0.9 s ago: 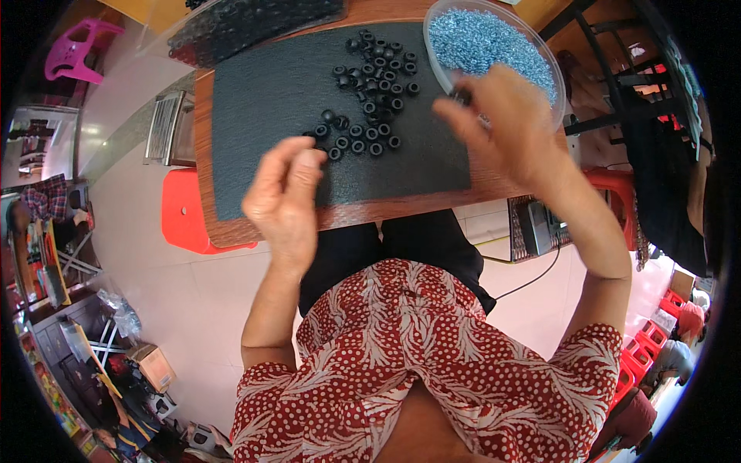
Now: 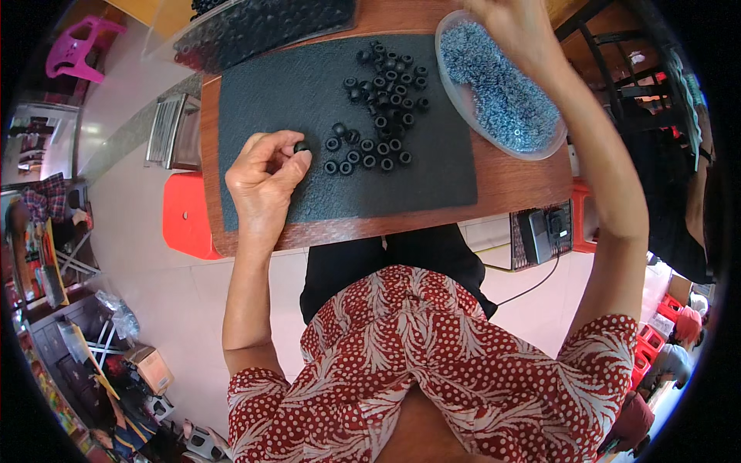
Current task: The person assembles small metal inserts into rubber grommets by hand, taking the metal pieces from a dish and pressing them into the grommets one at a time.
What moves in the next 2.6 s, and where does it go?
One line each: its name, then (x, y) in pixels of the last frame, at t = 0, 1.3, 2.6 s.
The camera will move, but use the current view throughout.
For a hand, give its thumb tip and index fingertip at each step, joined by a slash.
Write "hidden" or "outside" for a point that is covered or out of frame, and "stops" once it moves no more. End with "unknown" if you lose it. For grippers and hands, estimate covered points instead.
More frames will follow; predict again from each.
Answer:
black rubber grommet: (301, 148) (424, 186) (422, 182)
left hand: (307, 158)/(302, 139) (414, 184)/(406, 151) (417, 180)/(422, 169)
right hand: outside (427, 195)/(432, 177) (489, 85)/(485, 82)

